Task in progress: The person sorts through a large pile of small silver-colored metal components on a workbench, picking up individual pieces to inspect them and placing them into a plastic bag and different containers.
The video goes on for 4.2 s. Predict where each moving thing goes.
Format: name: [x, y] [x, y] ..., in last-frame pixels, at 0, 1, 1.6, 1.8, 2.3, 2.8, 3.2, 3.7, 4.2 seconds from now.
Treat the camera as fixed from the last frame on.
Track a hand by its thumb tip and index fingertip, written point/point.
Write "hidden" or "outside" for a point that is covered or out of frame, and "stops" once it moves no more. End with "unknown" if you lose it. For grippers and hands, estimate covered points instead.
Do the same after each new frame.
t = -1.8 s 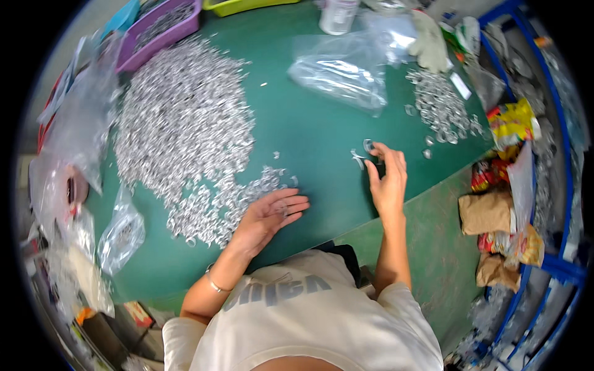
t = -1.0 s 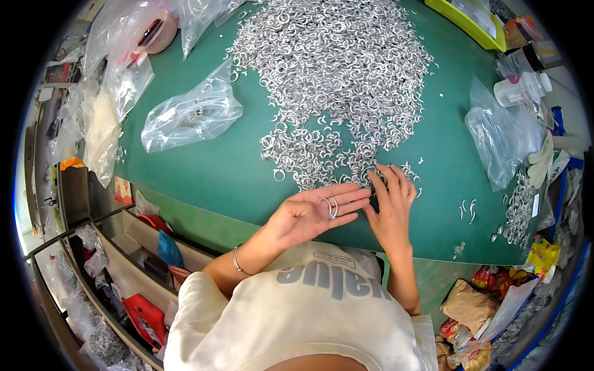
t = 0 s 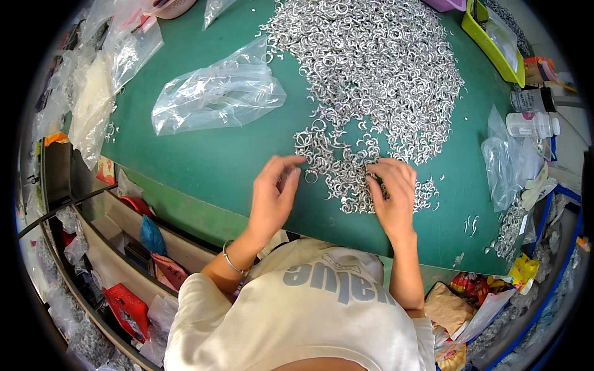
bunch of silver metal rings: hidden [295, 168] [309, 173] [313, 168] [325, 171] [343, 177] [347, 174] [352, 172] hidden
left hand: [297, 170]/[302, 161] [292, 169]/[305, 163] [300, 163]/[315, 154] [311, 168]/[322, 156] [318, 167]/[330, 157] [334, 175]/[339, 166] [323, 160]/[326, 154] [346, 175]/[343, 165] [345, 183]/[347, 174]
right hand: [368, 178]/[371, 166] [338, 156]/[340, 139] [368, 163]/[371, 153] [367, 169]/[370, 159] [366, 172]/[366, 158] [355, 180]/[351, 171] [371, 175]/[373, 164] [353, 182]/[357, 160] [355, 184]/[358, 163]

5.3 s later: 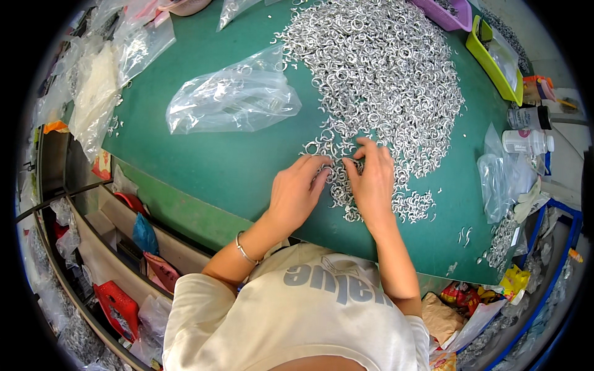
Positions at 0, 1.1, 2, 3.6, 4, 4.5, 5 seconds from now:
curved silver metal piece: hidden hidden hidden [361, 170] [348, 188] [348, 196] hidden
left hand: [330, 172]/[330, 159] [347, 153]/[342, 153] [331, 142]/[321, 134] [320, 172]/[328, 172] [344, 195]/[347, 187] [344, 199]/[349, 190] [426, 91]/[414, 95]
right hand: [353, 159]/[358, 144] [372, 165]/[376, 158] [339, 162]/[341, 153] [365, 176]/[370, 162] [353, 195]/[364, 174] [354, 202]/[362, 191] [376, 186]/[378, 179]

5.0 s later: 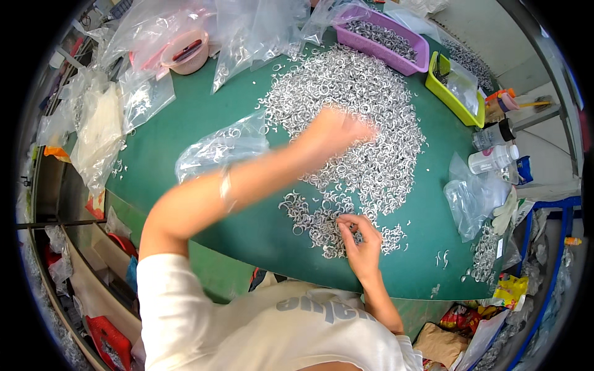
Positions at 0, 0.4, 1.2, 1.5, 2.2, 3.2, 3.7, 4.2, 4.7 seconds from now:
bunch of curved silver metal pieces: hidden hidden hidden hidden hidden hidden [257, 218] [280, 222] hidden
left hand: [372, 137]/[363, 143] [385, 154]/[392, 168] [280, 204]/[278, 194] [283, 204]/[280, 199] [222, 178]/[226, 167] [277, 211]/[273, 206] [265, 218]/[268, 209] [296, 221]/[298, 217] [294, 222]/[294, 218]
right hand: [342, 225]/[342, 220] [344, 222]/[345, 217] [334, 205]/[334, 195] [325, 209]/[322, 198] [270, 191]/[260, 175] [311, 221]/[311, 204] [288, 224]/[286, 212] [313, 216]/[311, 206] [315, 220]/[313, 217]

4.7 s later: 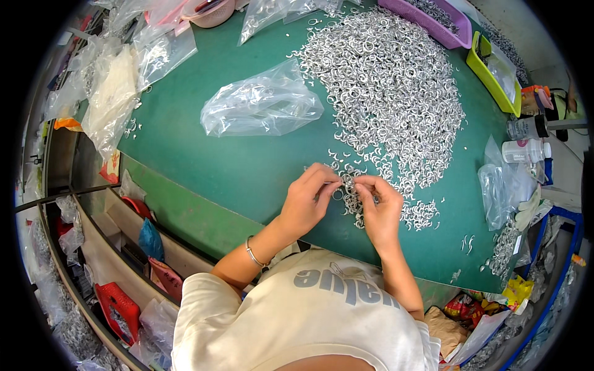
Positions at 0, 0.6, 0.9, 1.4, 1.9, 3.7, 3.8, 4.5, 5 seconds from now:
bunch of curved silver metal pieces: hidden hidden hidden hidden [286, 173] [290, 156] [291, 155] [287, 171] [276, 179]
left hand: [336, 184]/[338, 179] [334, 181]/[337, 177] [338, 188]/[341, 182] [334, 190]/[335, 185] [291, 170]/[293, 177] [301, 161]/[290, 149] [301, 161]/[291, 151] [302, 169]/[298, 164] [275, 158]/[286, 160]
right hand: [358, 185]/[356, 181] [344, 189]/[343, 176] [342, 191]/[339, 175] [357, 184]/[354, 177] [344, 196]/[348, 186] [356, 186]/[354, 177] [356, 186]/[355, 178] [317, 155]/[314, 146] [315, 156]/[310, 147]

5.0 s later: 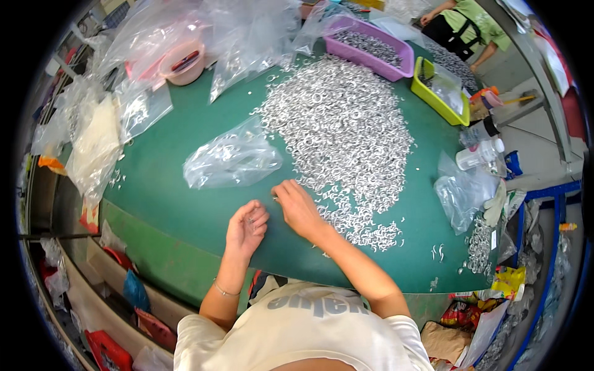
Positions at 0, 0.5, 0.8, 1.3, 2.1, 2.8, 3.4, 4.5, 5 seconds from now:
bunch of curved silver metal pieces: [251, 223] [264, 223] [248, 223] [233, 218] [210, 209] stops
small handful of silver rings: hidden hidden hidden hidden hidden [321, 224] [317, 226] [255, 198] [239, 154]
left hand: [248, 205]/[257, 206] [253, 204]/[272, 194] [241, 205]/[248, 195] [221, 206]/[221, 195] [316, 233]/[318, 226] [320, 227]/[326, 216] [320, 233]/[324, 218] [246, 198]/[256, 182] [242, 168]/[208, 152]
right hand: [282, 201]/[277, 193] [316, 219]/[314, 211] [316, 243]/[317, 225] [330, 230]/[332, 218] [356, 226]/[357, 216] [347, 220]/[350, 216] [354, 223]/[357, 214] [327, 249]/[330, 226] [353, 238]/[356, 228]

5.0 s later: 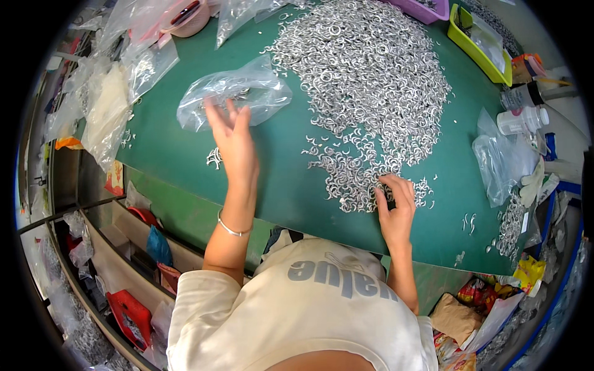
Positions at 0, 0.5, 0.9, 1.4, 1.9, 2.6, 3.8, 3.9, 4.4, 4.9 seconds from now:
curved silver metal piece: hidden hidden hidden hidden hidden hidden [315, 165] [302, 167] [226, 153] hidden
left hand: [244, 109]/[208, 97] [340, 191]/[346, 179] [342, 189]/[344, 183] [334, 177]/[340, 168] [334, 170]/[336, 164] [333, 159]/[338, 153] [307, 161]/[310, 159] [293, 163]/[295, 160] [222, 161]/[221, 156] [232, 162]/[221, 150]
right hand: [376, 191]/[380, 180] [376, 198]/[383, 188] [385, 198]/[389, 189] [370, 197]/[372, 187] [409, 203]/[415, 191] [406, 198]/[414, 185] [364, 197]/[369, 182] [364, 196]/[369, 182] [368, 195]/[373, 182] [361, 209]/[367, 186]

